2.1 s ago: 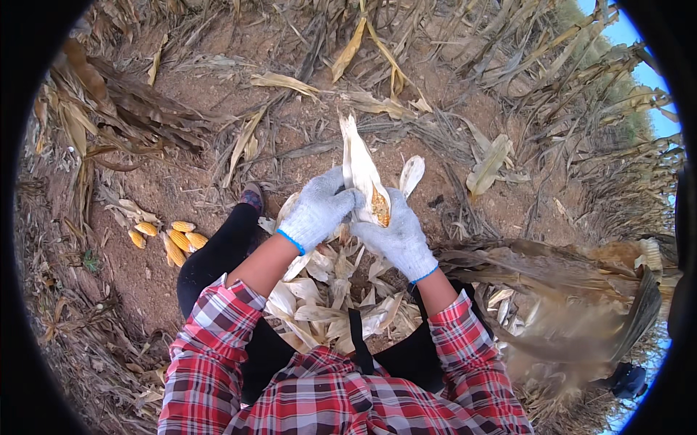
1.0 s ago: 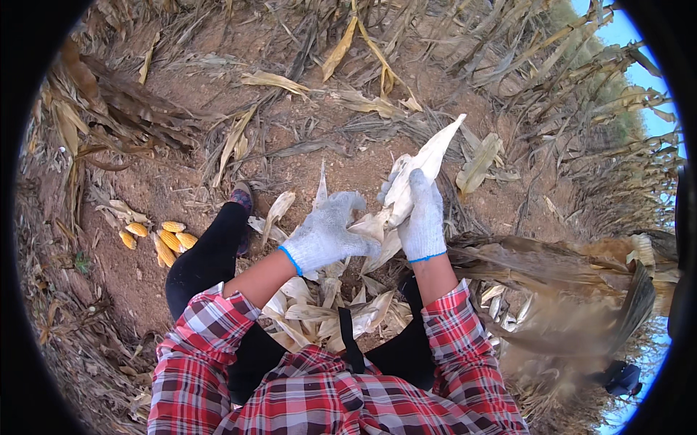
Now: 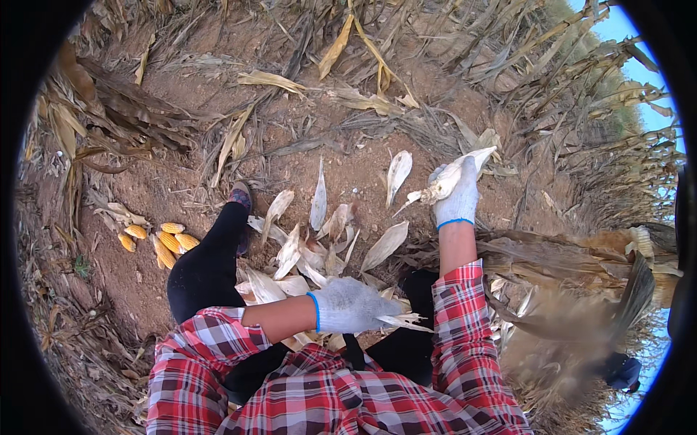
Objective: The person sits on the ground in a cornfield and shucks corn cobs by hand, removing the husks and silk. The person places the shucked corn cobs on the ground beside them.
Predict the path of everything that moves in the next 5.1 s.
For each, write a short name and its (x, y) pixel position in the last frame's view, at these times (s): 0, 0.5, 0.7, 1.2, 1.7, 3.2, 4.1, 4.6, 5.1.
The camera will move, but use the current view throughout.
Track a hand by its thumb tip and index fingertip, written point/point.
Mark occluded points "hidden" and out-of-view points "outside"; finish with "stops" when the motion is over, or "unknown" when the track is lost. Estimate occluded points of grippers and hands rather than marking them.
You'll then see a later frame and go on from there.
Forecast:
yellow corn cob: (449, 178) (369, 171) (354, 177) (360, 184) (357, 194) (351, 216) (360, 213) (366, 192) (388, 192)
left hand: (380, 319)/(397, 303) (369, 208)/(357, 186) (372, 212)/(355, 200) (364, 203)/(362, 199) (357, 201)/(347, 195) (346, 208)/(346, 202) (354, 216)/(354, 205) (344, 190)/(345, 188) (333, 259)/(338, 239)
right hand: (464, 157)/(449, 160) (368, 203)/(388, 165) (352, 224)/(372, 176) (355, 221)/(365, 183) (348, 231)/(360, 189) (358, 212)/(359, 195) (361, 210)/(365, 200) (388, 178)/(383, 174) (447, 164)/(442, 162)

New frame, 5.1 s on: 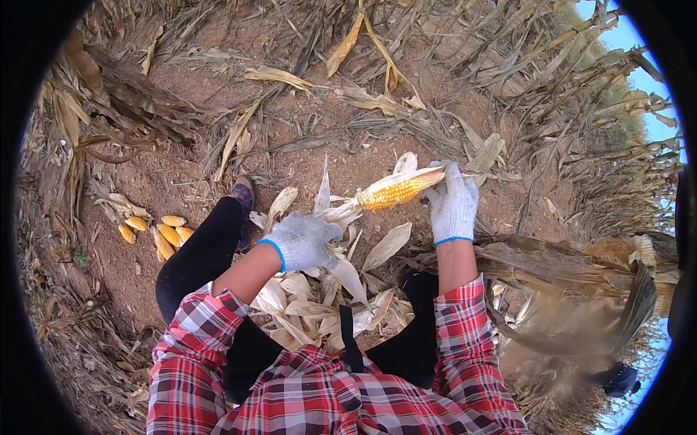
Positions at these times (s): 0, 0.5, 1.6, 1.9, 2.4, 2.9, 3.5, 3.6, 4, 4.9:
yellow corn cob: (392, 192) (361, 200) (370, 207) (373, 215) (367, 226) (373, 238) (392, 234) (392, 234) (388, 235) (385, 235)
left hand: (334, 259)/(340, 239) (369, 225)/(364, 195) (341, 189)/(357, 194) (342, 232)/(351, 197) (367, 252)/(360, 229) (377, 220)/(372, 229) (379, 203)/(401, 223) (379, 203)/(401, 223) (369, 204)/(397, 220) (389, 270)/(382, 220)
right hand: (453, 166)/(447, 164) (395, 187)/(384, 184) (426, 164)/(419, 161) (434, 164)/(430, 165) (417, 160)/(401, 160) (430, 159)/(415, 168) (455, 146)/(442, 152) (454, 146)/(443, 151) (445, 143)/(435, 141) (407, 170)/(387, 184)

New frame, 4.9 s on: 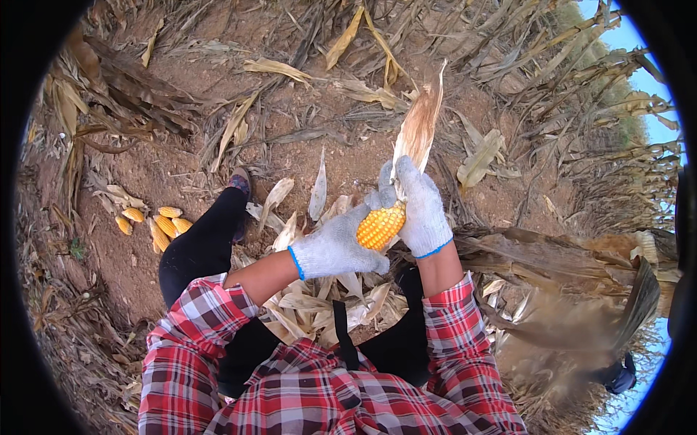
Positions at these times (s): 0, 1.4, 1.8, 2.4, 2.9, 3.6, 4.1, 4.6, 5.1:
yellow corn cob: (381, 225) (340, 184) (320, 164) (323, 144) (144, 237) hidden hidden hidden hidden
left hand: (385, 261)/(379, 211) (317, 152)/(352, 167) (289, 133)/(333, 147) (294, 109)/(331, 127) (126, 231)/(148, 225) (143, 169)/(143, 163) (179, 158)/(178, 162) (174, 164)/(169, 172) (143, 136)/(138, 134)
right hand: (405, 159)/(383, 173) (345, 208)/(350, 194) (338, 238)/(342, 236) (345, 258)/(344, 246) (346, 265)/(348, 247) (414, 328)/(418, 328) (406, 346)/(413, 347) (372, 336)/(376, 331) (461, 341)/(477, 345)

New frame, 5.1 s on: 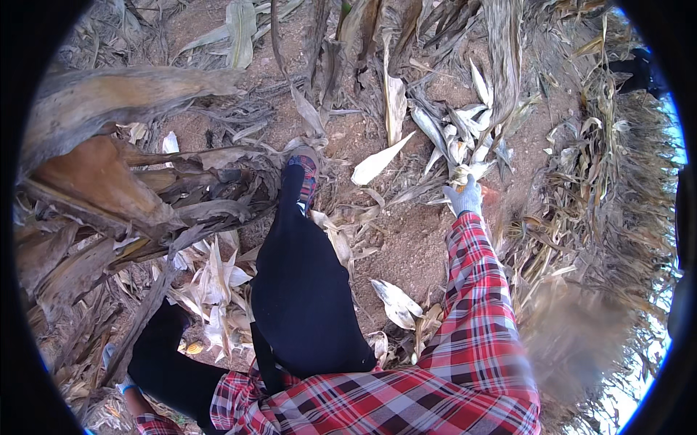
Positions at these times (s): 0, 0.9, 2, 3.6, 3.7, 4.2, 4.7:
corn ear in pale husk: hidden hidden (348, 220) (348, 211) (349, 209) (392, 205) (300, 391)
orange corn cob with peeled-back husk: (488, 195) (488, 195) (410, 221) hidden hidden (359, 245) (236, 380)
left hand: (110, 345)/(110, 346) (107, 331)/(110, 333) (105, 352)/(111, 354) (122, 366)/(124, 368) (122, 367)/(126, 368) (122, 362)/(123, 358) (80, 319)/(81, 307)
right hand: (444, 189)/(471, 174) (449, 187)/(463, 174) (367, 243)/(372, 228) (357, 234)/(360, 221) (358, 231)/(362, 218) (383, 237)/(382, 226) (279, 374)/(238, 351)

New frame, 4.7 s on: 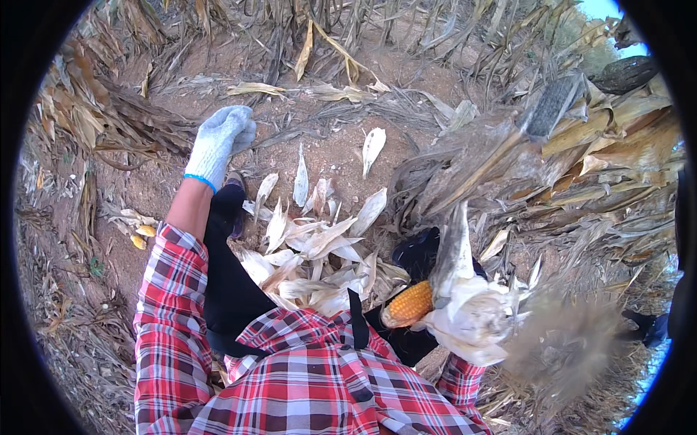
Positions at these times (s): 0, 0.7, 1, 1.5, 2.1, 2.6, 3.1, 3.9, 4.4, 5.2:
corn ear in pale husk: (474, 324) (325, 190) (333, 187) (309, 213) (303, 132) (324, 155) (313, 148) (313, 154) (316, 155) (309, 175)
orange corn cob with peeled-back husk: (409, 304) (361, 232) (350, 215) (347, 216) stops
left hand: (242, 112)/(248, 110) (253, 115)/(261, 116) (259, 119)/(266, 121) (312, 191)/(309, 176) (308, 154)/(293, 146) (321, 189)/(307, 167) (323, 170)/(307, 169) (327, 178)/(314, 170) (324, 183)/(314, 169) (315, 151)/(317, 160)
right hand: (449, 316)/(455, 284) (340, 211)/(346, 198) (348, 199)/(356, 191) (335, 165)/(331, 151) (314, 191)/(313, 179) (326, 152)/(319, 154) (318, 149)/(316, 153) (315, 165)/(319, 166) (318, 153)/(320, 156) (334, 145)/(328, 147)

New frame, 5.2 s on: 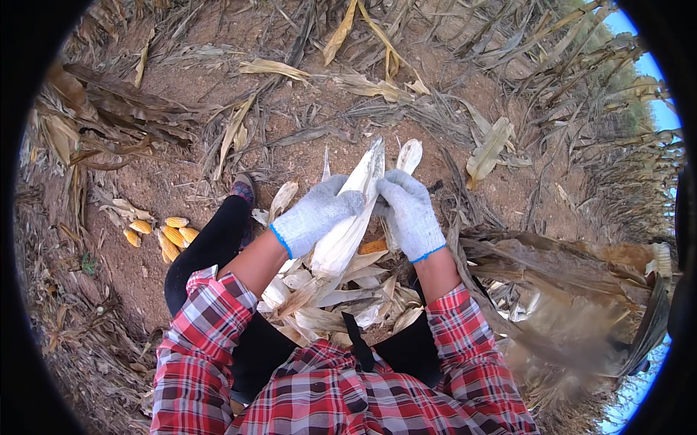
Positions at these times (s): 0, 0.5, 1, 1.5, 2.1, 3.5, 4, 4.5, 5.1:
corn ear in pale husk: (348, 217) (341, 211) (324, 204) (311, 178) (357, 191) (342, 180) (350, 205) (344, 196) (357, 206)
left hand: (361, 193)/(358, 196) (356, 200)/(349, 186) (334, 171)/(336, 175) (296, 134)/(311, 138) (365, 196)/(360, 188) (344, 174)/(346, 167) (352, 188)/(355, 187) (337, 177)/(345, 179) (366, 212)/(362, 180)
right hand: (382, 183)/(374, 183) (370, 189)/(366, 190) (361, 215)/(349, 205) (348, 266)/(351, 246) (376, 207)/(373, 197) (346, 232)/(359, 221) (443, 174)/(430, 188) (406, 190)/(399, 185) (377, 201)/(372, 197)

